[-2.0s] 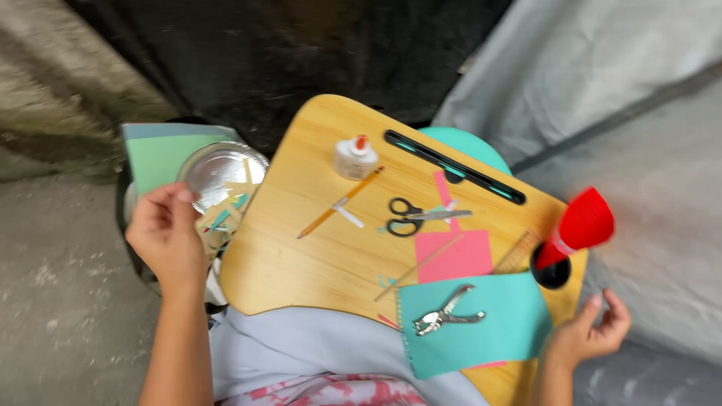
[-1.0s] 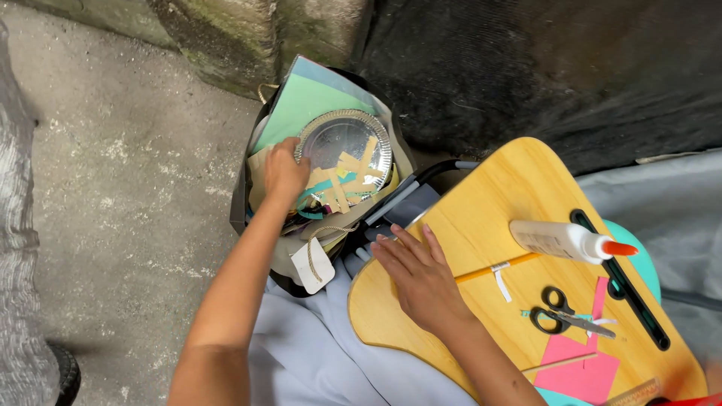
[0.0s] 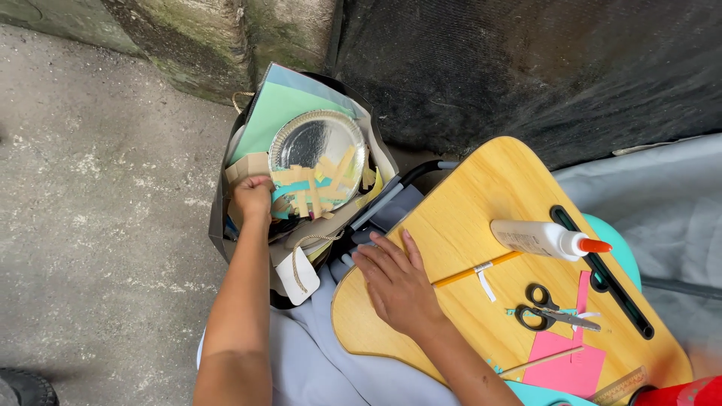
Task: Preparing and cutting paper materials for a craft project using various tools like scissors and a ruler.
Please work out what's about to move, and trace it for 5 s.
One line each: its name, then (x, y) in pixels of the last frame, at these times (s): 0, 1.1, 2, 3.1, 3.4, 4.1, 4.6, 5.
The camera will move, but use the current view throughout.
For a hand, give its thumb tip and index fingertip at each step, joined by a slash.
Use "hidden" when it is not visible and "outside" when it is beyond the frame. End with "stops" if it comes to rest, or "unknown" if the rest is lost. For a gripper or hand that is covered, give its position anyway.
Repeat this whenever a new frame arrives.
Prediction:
red paper cone: hidden (293, 188) (488, 321) (506, 335) (493, 332) (480, 354) (464, 341) (461, 331)
red paper cone: hidden hidden hidden (262, 180) (272, 193) (294, 223) stops
left hand: (270, 184)/(271, 179) (266, 192)/(270, 198) (469, 352)/(483, 295) (252, 174)/(242, 174) (269, 197)/(264, 197) (466, 315)/(475, 308) (491, 309)/(495, 304) (494, 303)/(493, 296)
right hand: (369, 272)/(354, 257) (367, 274)/(359, 254) (469, 370)/(480, 303) (484, 391)/(480, 329) (478, 384)/(472, 321) (465, 364)/(487, 326) (466, 350)/(480, 322) (473, 331)/(486, 321)

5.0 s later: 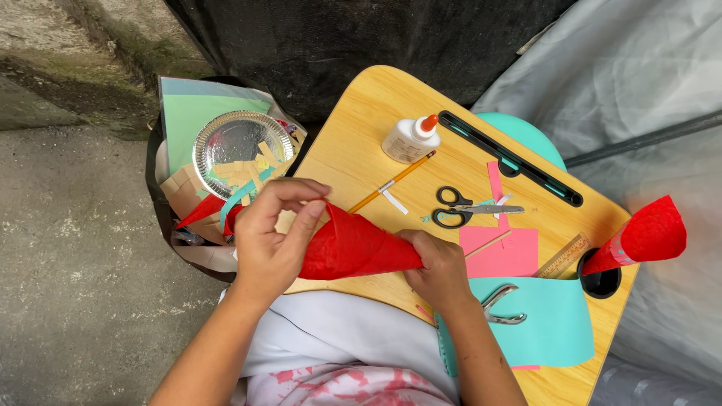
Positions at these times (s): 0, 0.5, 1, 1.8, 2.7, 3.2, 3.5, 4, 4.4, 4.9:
red paper cone: (350, 248) (385, 262) (364, 226) (412, 286) (439, 269) (435, 264) (433, 267) (440, 265) (460, 279) (470, 291)
left hand: (319, 200)/(322, 196) (389, 285)/(393, 283) (347, 250)/(353, 232) (393, 320)/(391, 324) (416, 298)/(417, 290) (398, 263)/(405, 251) (405, 276)/(394, 251) (441, 254)/(448, 250) (471, 268)/(468, 263) (494, 263)/(485, 260)
right hand: (396, 255)/(399, 240) (378, 286)/(384, 248) (460, 259)/(452, 216) (494, 222)/(489, 229) (487, 231)/(477, 218) (497, 244)/(473, 219) (482, 225)/(463, 231) (478, 220)/(446, 218) (478, 224)/(471, 204) (483, 224)/(456, 204)

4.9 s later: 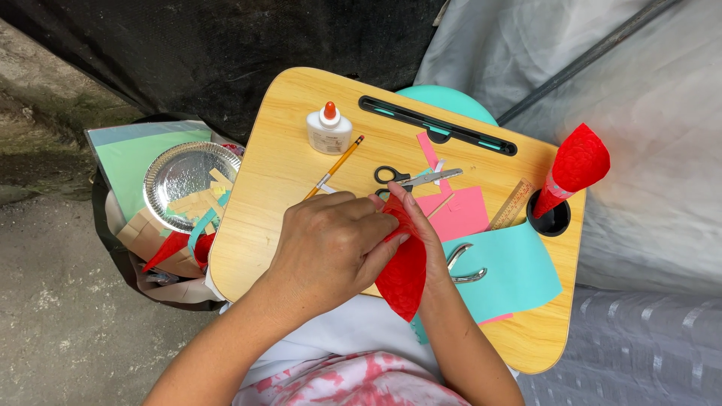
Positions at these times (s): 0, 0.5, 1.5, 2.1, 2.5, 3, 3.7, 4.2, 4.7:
red paper cone: (404, 262) (401, 232) (393, 204) (416, 242) (425, 258) (420, 262) (419, 274) (416, 279) (412, 278)
left hand: (400, 229)/(395, 228) (383, 210)/(384, 207) (420, 257)/(396, 218) (400, 269)/(410, 258) (412, 291)/(415, 290) (403, 303)/(408, 295) (402, 309)/(407, 306) (390, 316)/(403, 310) (384, 317)/(399, 312)
right hand: (410, 196)/(388, 183) (410, 278)/(421, 196) (426, 243)/(427, 208) (465, 222)/(399, 199) (443, 193)/(431, 205) (470, 195)/(435, 194) (463, 198)/(454, 213) (455, 202)/(450, 217) (449, 205)/(446, 219)

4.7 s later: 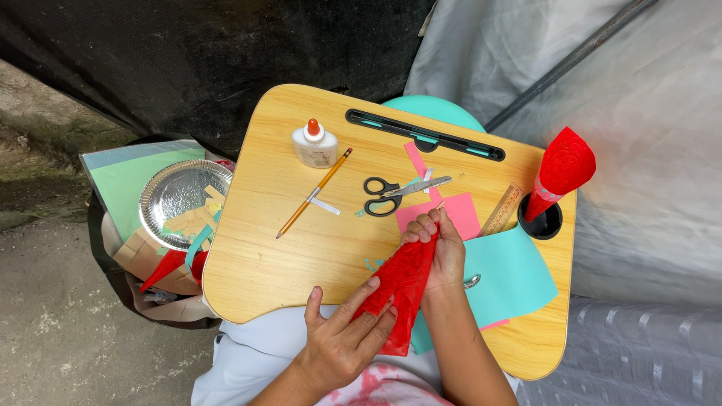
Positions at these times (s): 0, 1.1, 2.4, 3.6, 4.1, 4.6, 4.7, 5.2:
red paper cone: (405, 282) (412, 213) (418, 254) (418, 272) (415, 277) (401, 289) (393, 273) (350, 223)
red paper cone: hidden (377, 281) (139, 277) (184, 269) stops
left hand: (376, 322)/(391, 317) (338, 292)/(360, 276) (127, 290)/(124, 290) (395, 268)/(394, 247) (378, 282)/(389, 275) (345, 289)/(367, 273) (327, 282)/(351, 259) (301, 239)/(302, 211)
right hand: (440, 209)/(438, 222) (528, 188)/(475, 168) (441, 188)/(431, 189) (430, 199)/(420, 201) (415, 219)/(412, 211) (456, 219)/(453, 221) (504, 216)/(502, 231) (516, 269)/(523, 256)

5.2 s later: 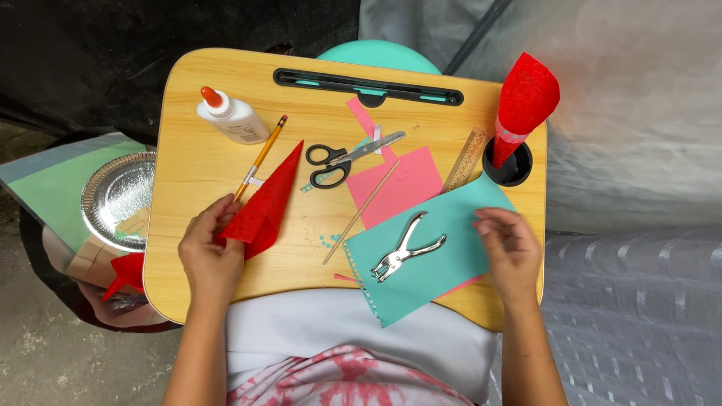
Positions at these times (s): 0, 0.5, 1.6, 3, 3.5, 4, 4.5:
red paper cone: (265, 209) (230, 218) stops
black-handled scissors: (344, 159) (344, 159) (344, 159) (323, 154) (319, 166) (369, 148) (346, 149)
metal hole punch: (402, 251) (392, 257) (384, 186) (360, 186) stops
teal paper sheet with punched edge: (434, 248) (434, 248) (434, 248) (442, 226) (443, 222) (432, 208) (411, 182)
left hand: (239, 228)/(233, 198) (334, 245)/(327, 240) (321, 226)/(315, 228) (320, 182)/(306, 155) (343, 209)/(327, 152) (382, 182)/(364, 137) (369, 181)/(349, 146)
right hand: (480, 225)/(486, 211) (402, 263)/(386, 255) (394, 194)/(391, 172) (490, 198)/(487, 189) (494, 189)/(492, 180) (490, 181)/(514, 147) (390, 229)/(398, 180)

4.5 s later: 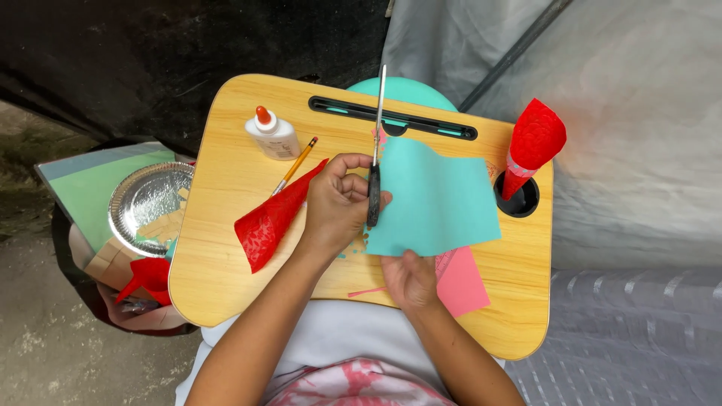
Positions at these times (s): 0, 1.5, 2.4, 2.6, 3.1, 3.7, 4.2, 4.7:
black-handled scissors: (375, 169) (374, 247) (372, 248) (372, 248) (372, 253) (366, 249) stops
teal paper sheet with punched edge: (434, 201) (426, 152) (426, 155) (427, 157) (424, 159) (410, 167) (415, 176) (411, 183)
left hand: (393, 199)/(376, 167) (368, 285)/(366, 233) (368, 288)/(366, 238) (366, 290)/(367, 240) (368, 293)/(366, 246) (368, 287)/(365, 239) (370, 282)/(357, 232) (366, 283)/(359, 236)
right hand: (408, 246)/(416, 202) (408, 213)/(439, 181) (406, 215)/(442, 181) (406, 217)/(441, 183) (403, 218)/(437, 185) (390, 228)/(417, 190) (381, 236)/(404, 199) (379, 238)/(402, 202)

